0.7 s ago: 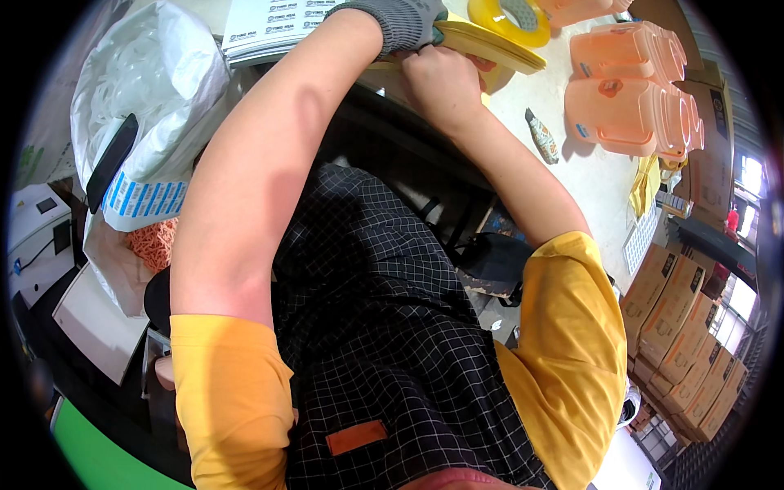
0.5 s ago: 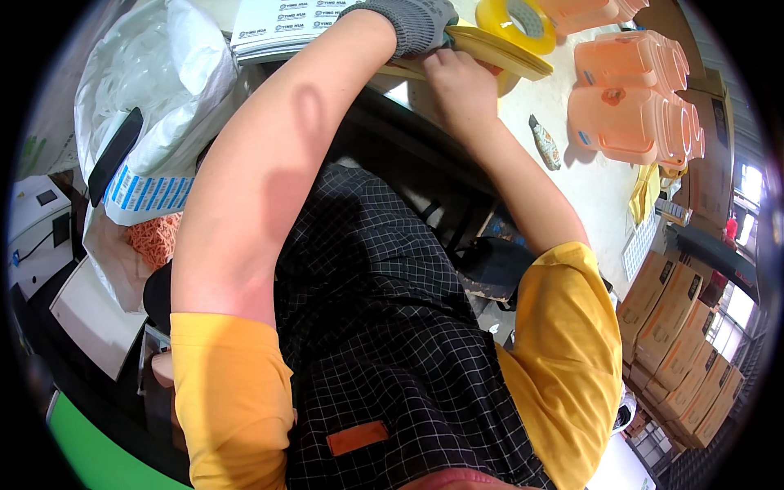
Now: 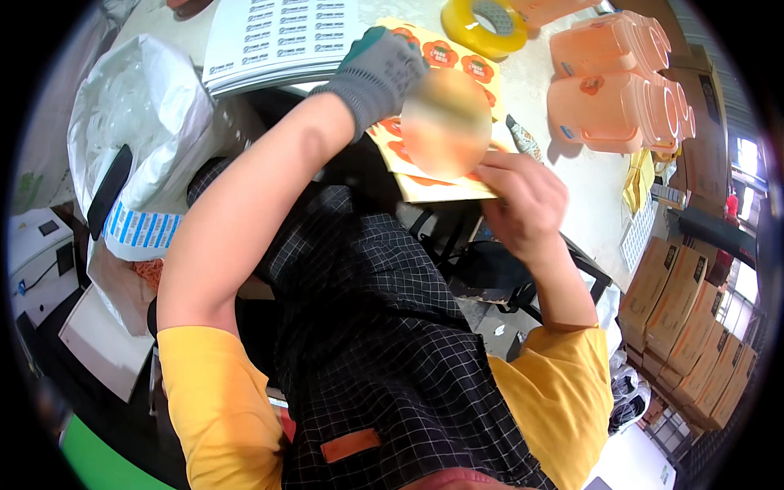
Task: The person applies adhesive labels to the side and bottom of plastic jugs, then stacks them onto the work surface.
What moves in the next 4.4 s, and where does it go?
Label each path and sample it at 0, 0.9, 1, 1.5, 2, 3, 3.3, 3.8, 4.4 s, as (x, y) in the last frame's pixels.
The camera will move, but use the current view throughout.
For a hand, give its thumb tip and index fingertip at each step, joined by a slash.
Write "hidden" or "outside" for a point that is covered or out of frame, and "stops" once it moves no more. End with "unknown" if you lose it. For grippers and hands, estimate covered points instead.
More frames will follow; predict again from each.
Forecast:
stack of yellow sheets with orange flower stickers: (441, 104) (430, 76) (425, 77) (430, 82) (428, 84) (467, 99) (458, 106) stops
left hand: (396, 76)/(396, 69) (382, 125)/(363, 92) (378, 133)/(348, 95) (415, 120)/(356, 74) (389, 73)/(360, 70) (398, 116)/(393, 89) (416, 124)/(397, 88) (419, 123)/(397, 59) (396, 81)/(414, 69)
right hand: (485, 171)/(481, 163) (453, 97)/(471, 74) (453, 91)/(483, 62) (449, 102)/(472, 55) (447, 102)/(469, 55) (503, 125)/(510, 101) (491, 127)/(501, 105) (487, 134)/(492, 112) (486, 139)/(489, 116)

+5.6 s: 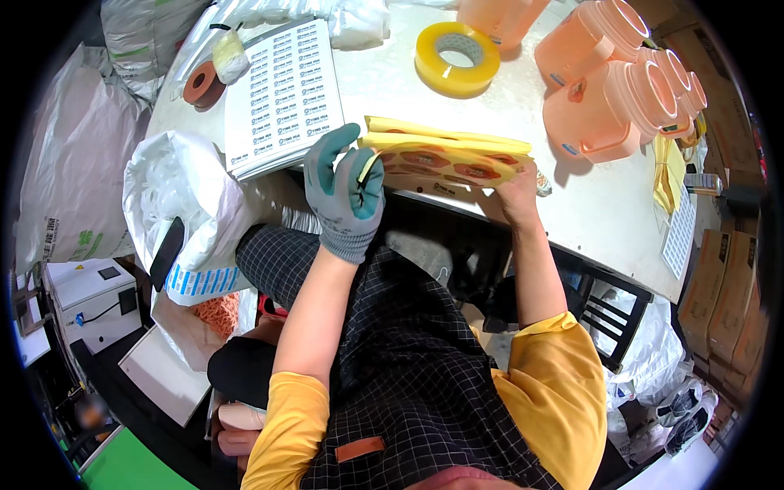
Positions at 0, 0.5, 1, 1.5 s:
stack of yellow sheets with orange flower stickers: (446, 153) (446, 154) (444, 158) (428, 149)
blank yellow backing sheet: hidden hidden (429, 135) (443, 238)
left hand: (380, 160)/(369, 147) (380, 151)/(367, 129) (358, 132)/(365, 108) (271, 194)/(271, 173)

